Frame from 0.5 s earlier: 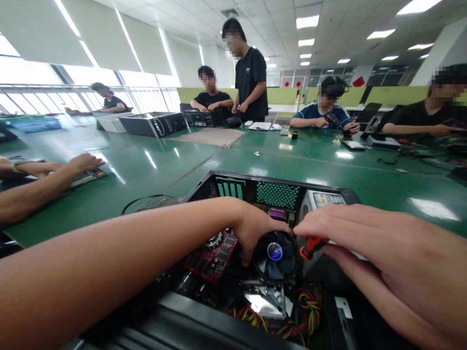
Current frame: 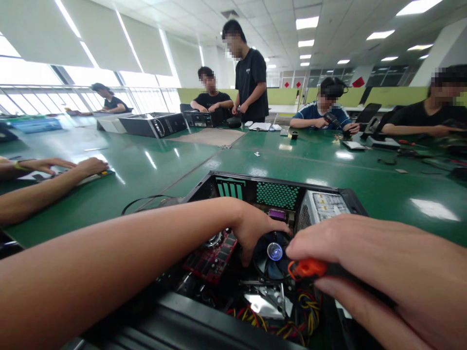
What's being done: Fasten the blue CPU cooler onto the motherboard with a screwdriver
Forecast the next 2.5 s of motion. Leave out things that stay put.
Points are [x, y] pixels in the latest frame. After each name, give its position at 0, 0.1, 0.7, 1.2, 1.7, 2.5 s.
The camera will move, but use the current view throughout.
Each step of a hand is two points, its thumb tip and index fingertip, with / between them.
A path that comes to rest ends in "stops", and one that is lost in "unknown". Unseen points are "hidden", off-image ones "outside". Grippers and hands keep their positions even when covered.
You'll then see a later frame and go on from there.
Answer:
orange and black screwdriver: [311, 268] [307, 291] [306, 288] [303, 287] [304, 277] [305, 271]
right hand: [330, 290]/[294, 260] [331, 306]/[300, 276] [338, 342]/[308, 304] [328, 298]/[290, 294] [332, 319]/[323, 288] [342, 338]/[328, 301]

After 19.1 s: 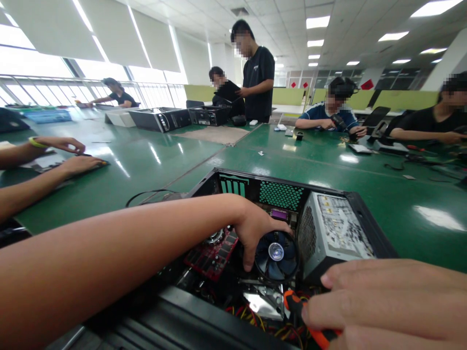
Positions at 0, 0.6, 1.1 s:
left hand: [242, 270]/[291, 240] [247, 279]/[292, 245] [242, 278]/[292, 249]

